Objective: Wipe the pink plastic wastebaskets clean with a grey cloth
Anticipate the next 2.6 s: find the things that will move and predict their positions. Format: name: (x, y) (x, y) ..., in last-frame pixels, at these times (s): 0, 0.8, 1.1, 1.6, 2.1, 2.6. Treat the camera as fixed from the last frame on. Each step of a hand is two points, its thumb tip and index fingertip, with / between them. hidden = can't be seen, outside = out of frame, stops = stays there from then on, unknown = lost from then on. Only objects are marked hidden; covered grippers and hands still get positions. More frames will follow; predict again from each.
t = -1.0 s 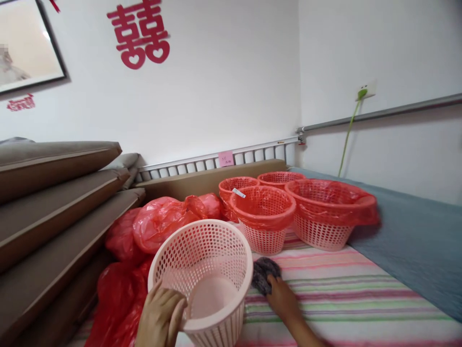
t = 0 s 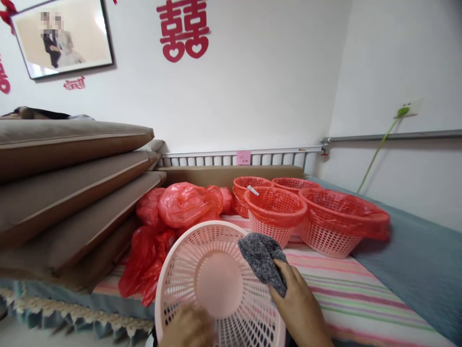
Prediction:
pink plastic wastebasket: (220, 287) (246, 297) (241, 300) (232, 291) (232, 302) (227, 299)
grey cloth: (263, 258) (203, 256) (224, 250) (271, 255) (235, 261) (240, 265)
left hand: (204, 334)/(210, 327) (217, 258)/(218, 244) (212, 272)/(217, 254) (187, 286)/(188, 266) (225, 267)/(231, 259) (208, 290)/(212, 270)
right hand: (274, 281)/(271, 261) (224, 256)/(203, 239) (249, 259)/(232, 235) (280, 271)/(278, 248) (261, 279)/(239, 250) (265, 283)/(249, 254)

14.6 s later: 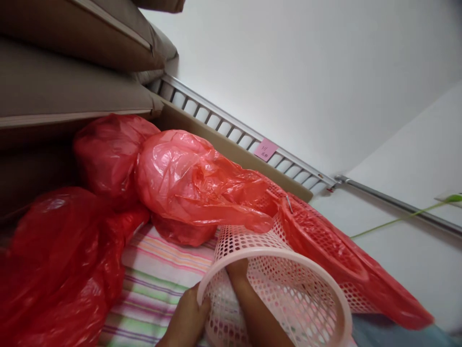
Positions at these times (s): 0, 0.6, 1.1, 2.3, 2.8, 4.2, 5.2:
grey cloth: hidden (226, 271) (226, 283) (218, 299) (229, 275) (226, 272) (220, 295)
left hand: (210, 292)/(216, 290) (213, 304)/(217, 300) (210, 305)/(218, 298) (202, 314)/(214, 304) (203, 310)/(215, 301) (202, 304)/(214, 298) (214, 297)/(215, 296)
right hand: (228, 246)/(226, 248) (226, 274)/(227, 266) (229, 291)/(229, 276) (218, 313)/(218, 292) (231, 250)/(230, 248) (229, 249)/(229, 248) (221, 306)/(223, 288)

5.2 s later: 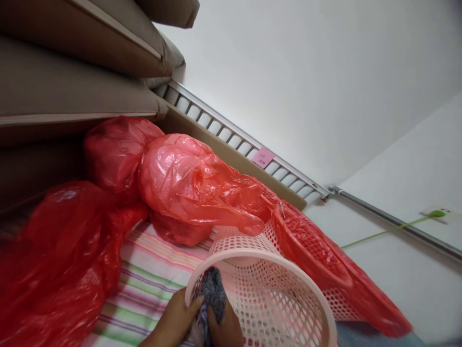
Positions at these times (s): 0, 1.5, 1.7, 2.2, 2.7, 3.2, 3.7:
grey cloth: (212, 294) (213, 291) (211, 291) (225, 268) stops
left hand: (206, 293)/(207, 294) (203, 290)/(204, 292) (202, 286)/(202, 290) (204, 287)/(205, 289) (205, 288)/(208, 293) (198, 278)/(200, 281) (200, 276)/(202, 281)
right hand: (212, 305)/(215, 288) (213, 295)/(217, 278) (211, 299)/(214, 279) (228, 260)/(229, 257) (225, 263)/(230, 256) unknown

